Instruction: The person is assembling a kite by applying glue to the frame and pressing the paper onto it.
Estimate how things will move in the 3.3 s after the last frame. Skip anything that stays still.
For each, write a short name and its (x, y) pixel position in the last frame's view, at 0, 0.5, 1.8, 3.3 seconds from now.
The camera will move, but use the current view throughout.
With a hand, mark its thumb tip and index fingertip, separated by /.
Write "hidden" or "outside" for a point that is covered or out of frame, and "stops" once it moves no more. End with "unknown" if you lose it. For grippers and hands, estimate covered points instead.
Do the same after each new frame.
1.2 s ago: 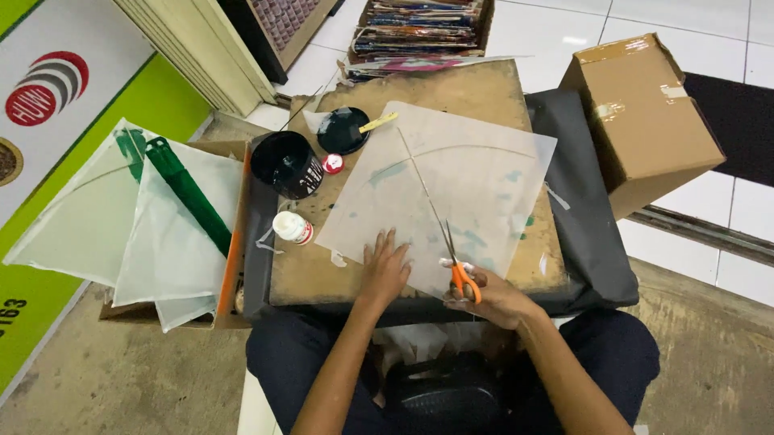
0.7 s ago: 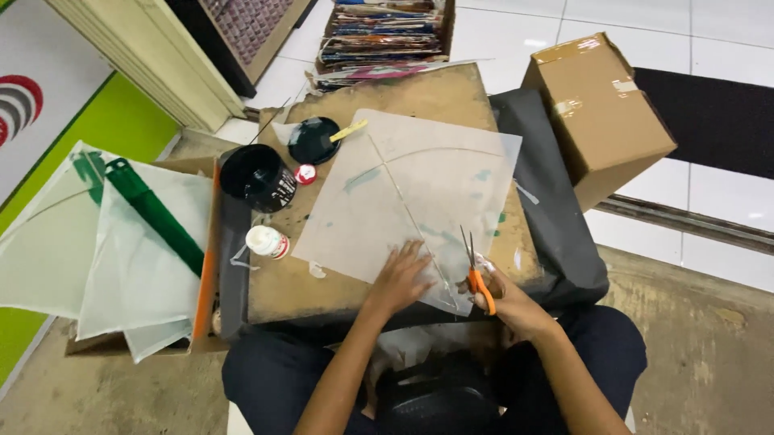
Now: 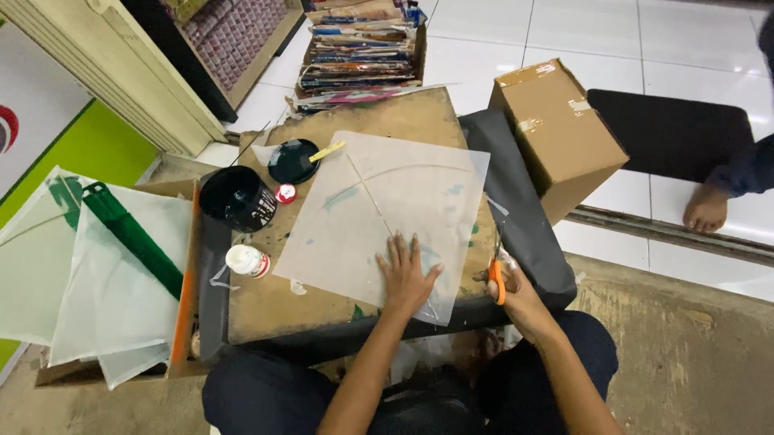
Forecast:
orange-handled scissors: (496, 269) (486, 270) (482, 241) (464, 230)
left hand: (442, 267)/(415, 238) (431, 261)/(408, 235) (410, 262)/(385, 237) (408, 269)/(386, 243)
right hand: (486, 282)/(499, 251) (474, 284)/(488, 249) (463, 244)/(487, 229) (454, 242)/(490, 231)

